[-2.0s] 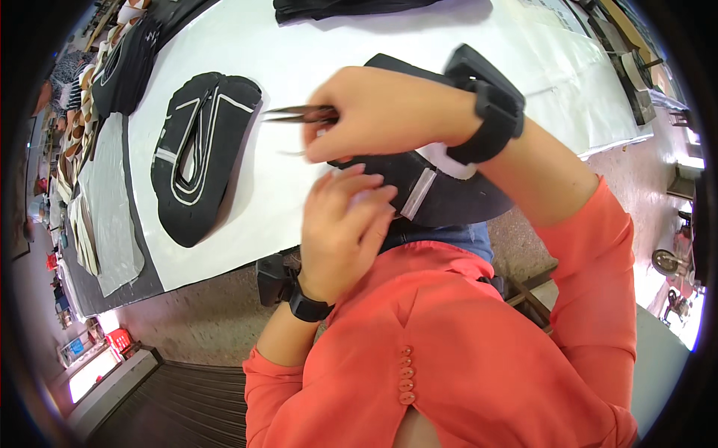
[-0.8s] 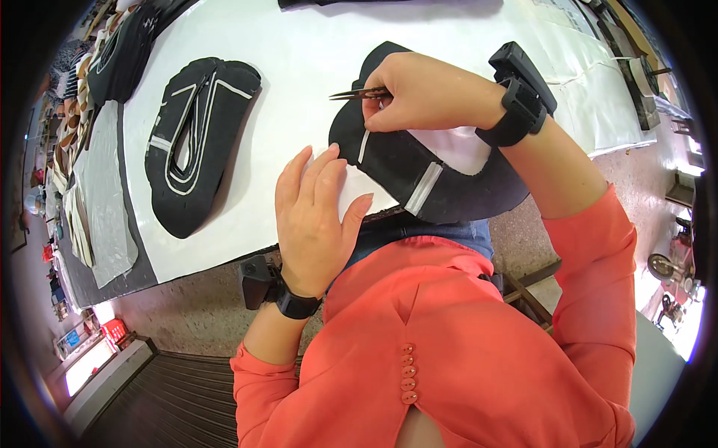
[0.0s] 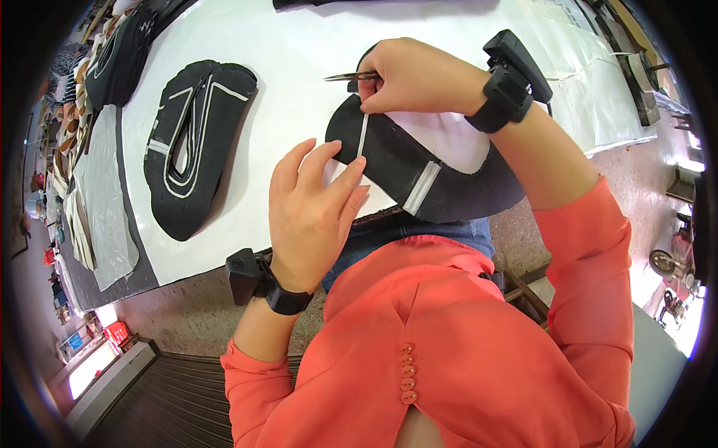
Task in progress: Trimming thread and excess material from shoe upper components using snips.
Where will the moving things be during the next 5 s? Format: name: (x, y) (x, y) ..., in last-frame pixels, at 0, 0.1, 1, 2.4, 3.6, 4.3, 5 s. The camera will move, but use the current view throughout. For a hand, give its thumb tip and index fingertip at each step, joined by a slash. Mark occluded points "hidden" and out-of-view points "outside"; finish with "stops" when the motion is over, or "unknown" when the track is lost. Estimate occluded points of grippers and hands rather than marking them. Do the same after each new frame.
metal thread snips: (357, 76) (354, 73) (432, 181) (447, 164) (457, 125) (462, 122) (468, 104)
black U-shaped shoe upper: (471, 190) (472, 191) (502, 135) (488, 111) (475, 93) (472, 91) (476, 117)
thin white tape strip: (363, 132) (364, 132) (399, 132) (403, 156) (432, 151) (445, 145) (460, 139)
left hand: (353, 188)/(358, 160) (352, 178)/(360, 154) (348, 161)/(371, 135) (363, 198)/(366, 163) (412, 193)/(419, 168) (437, 188)/(449, 173) (444, 178)/(461, 165)
right hand: (372, 105)/(373, 96) (372, 106)/(372, 97) (441, 174)/(421, 152) (446, 177)/(428, 157) (458, 147)/(466, 150) (466, 142)/(475, 137) (474, 134)/(483, 126)

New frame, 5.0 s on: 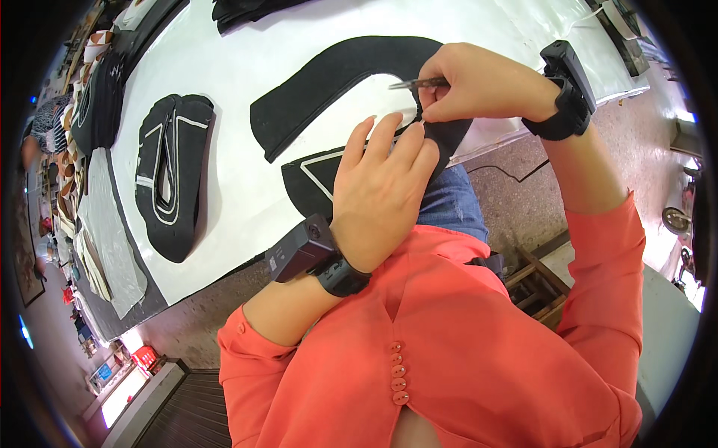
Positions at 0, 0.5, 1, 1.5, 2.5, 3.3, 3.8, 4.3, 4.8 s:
metal thread snips: (423, 83) (416, 98) (409, 112) (415, 118) (418, 93) (408, 90) (401, 126) (411, 114) (409, 104)
black U-shaped shoe upper: (435, 95) (437, 132) (429, 156) (431, 170) (437, 158) (432, 155) (409, 177) (414, 174) (422, 170)
thin white tape strip: (420, 122) (414, 134) (404, 146) (407, 151) (414, 135) (408, 143) (390, 148) (401, 148) (405, 140)
left hand: (409, 166)/(423, 149) (395, 173)/(416, 154) (392, 185)/(408, 169) (386, 188)/(398, 176) (395, 179)/(412, 165) (395, 216)/(406, 190) (387, 204)/(392, 178) (390, 195)/(396, 177) (400, 184)/(406, 170)
right hand: (434, 113)/(445, 103) (428, 125)/(437, 115) (421, 134)/(432, 122) (423, 139)/(434, 132) (427, 123)/(440, 112) (425, 117)/(435, 106) (408, 147)/(421, 140) (419, 138)/(431, 134) (421, 129)/(435, 118)

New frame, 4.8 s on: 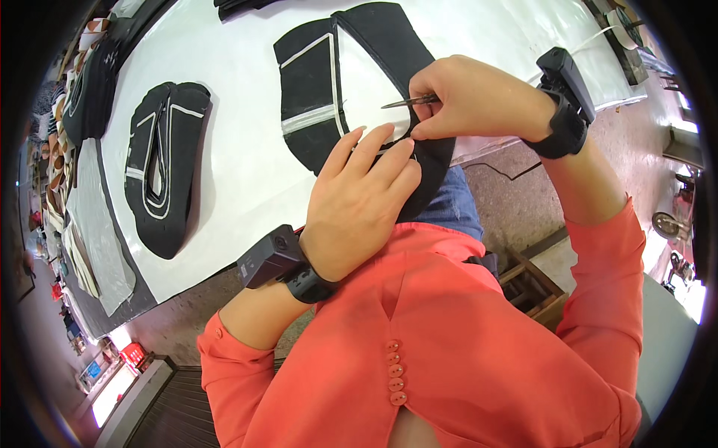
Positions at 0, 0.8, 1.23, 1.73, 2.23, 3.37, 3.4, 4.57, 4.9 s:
metal thread snips: (414, 101) (409, 96) (410, 122) (404, 109) (413, 81) (409, 88) (410, 87) (423, 69) (429, 66)
black U-shaped shoe upper: (424, 168) (407, 169) (353, 164) (341, 161) (330, 155) (315, 152) (316, 152) (304, 162) (303, 162)
thin white tape strip: (408, 137) (398, 144) (396, 150) (401, 141) (412, 126) (407, 124) (408, 124) (413, 117) (416, 115)
left hand: (401, 181)/(409, 167) (381, 202)/(391, 179) (371, 190)/(384, 177) (381, 184)/(396, 171) (389, 178)/(408, 160) (388, 179)/(407, 163) (388, 178)/(407, 162) (395, 174)/(402, 160) (387, 168)/(408, 157)
right hand: (425, 126)/(439, 116) (419, 127)/(430, 117) (421, 144)/(432, 143) (415, 133)/(429, 122) (422, 110)/(435, 98) (422, 115)/(435, 109) (422, 114)/(435, 107) (426, 96)/(437, 89) (433, 99)/(446, 95)

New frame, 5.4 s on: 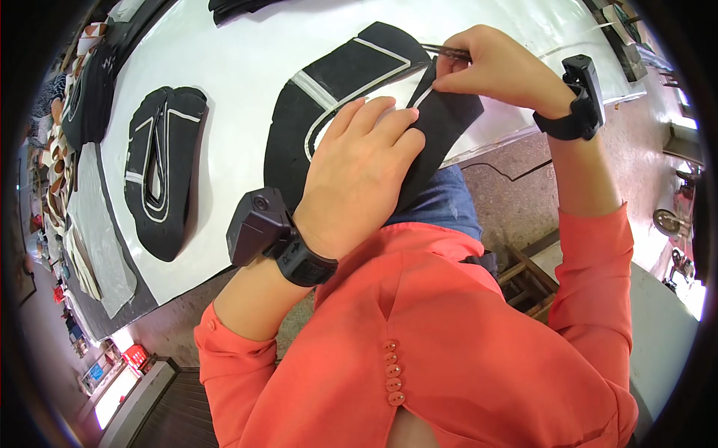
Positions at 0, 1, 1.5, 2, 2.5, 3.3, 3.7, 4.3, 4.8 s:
metal thread snips: (447, 52) (493, 64) (463, 143) (479, 118) (468, 111) (425, 147) (344, 147) (406, 126) (390, 139)
black U-shaped shoe upper: (297, 162) (322, 162) (327, 161) (340, 164) (334, 167) (307, 201) (145, 215) (92, 151) (92, 151)
thin white tape strip: (423, 97) (445, 73) (439, 99) (457, 99) (462, 85) (544, 62) stops
left hand: (389, 151)/(411, 137) (406, 112)/(420, 101) (405, 118)/(440, 96) (406, 111)/(423, 92) (393, 110)/(426, 86) (235, 165)/(238, 139) (205, 193)/(208, 183) (129, 224)/(117, 211) (179, 14)/outside
right hand: (440, 85)/(451, 80) (478, 73)/(474, 61) (476, 128)/(471, 116) (469, 118)/(500, 121) (453, 111)/(484, 113) (419, 172)/(421, 145) (341, 173)/(337, 143) (379, 140)/(375, 120) (369, 150)/(365, 132)

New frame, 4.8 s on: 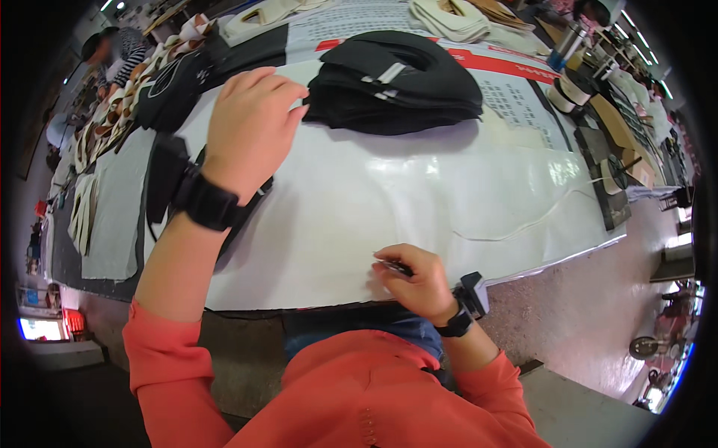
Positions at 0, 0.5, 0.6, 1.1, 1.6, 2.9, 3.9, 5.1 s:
metal thread snips: (394, 267) (382, 270) (381, 270) (381, 266) (428, 231) (484, 227) (343, 232) (342, 210)
black U-shaped shoe upper: (398, 65) (432, 69) (434, 69) (436, 66) (396, 50) (380, 284) (397, 287) (406, 286)
thin white tape strip: (525, 225) (525, 225) (525, 225) (525, 225) (525, 225) (568, 198) (334, 258) (342, 250)
left hand: (294, 109)/(297, 95) (430, 95)/(418, 87) (429, 96)/(417, 88) (416, 80)/(411, 74) (341, 71)/(337, 63) (329, 289)/(324, 262) (327, 269)/(318, 258) (341, 299)/(337, 271)
right hand: (377, 270)/(379, 256) (374, 275)/(373, 260) (373, 276)/(373, 261) (374, 272)/(375, 259) (411, 230)/(410, 211) (483, 234)/(485, 225) (340, 256)/(351, 254) (343, 231)/(347, 224)

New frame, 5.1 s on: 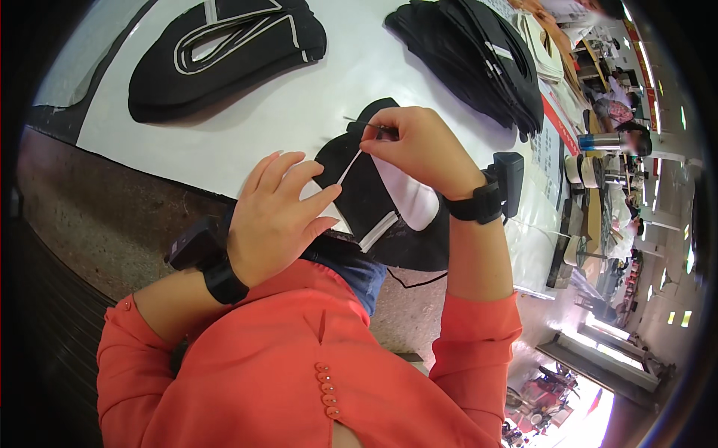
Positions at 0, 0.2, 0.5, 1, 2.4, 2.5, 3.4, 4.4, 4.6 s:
metal thread snips: (376, 128) (371, 123) (364, 128) (406, 207) (389, 203) (393, 197) (435, 181) (437, 196) (435, 195)
black U-shaped shoe upper: (404, 240) (403, 240) (404, 240) (420, 229) (449, 190) (448, 188) (449, 169) (449, 177) (449, 177)
thin white tape strip: (349, 168) (347, 167) (350, 158) (376, 169) (356, 172) (369, 183) (382, 184) (404, 202) (403, 201)
left hand: (317, 221)/(337, 188) (318, 219)/(337, 188) (326, 190)/(345, 174) (325, 186)/(347, 171) (325, 208)/(344, 174) (336, 213)/(354, 181) (346, 217)/(366, 195) (375, 237)/(388, 221) (375, 236)/(387, 221)
right hand: (366, 150)/(369, 144) (363, 142)/(367, 137) (360, 146)/(367, 138) (406, 211)/(397, 178) (380, 211)/(378, 186) (384, 207)/(381, 187) (412, 191)/(412, 198) (418, 207)/(422, 211) (418, 205)/(426, 211)

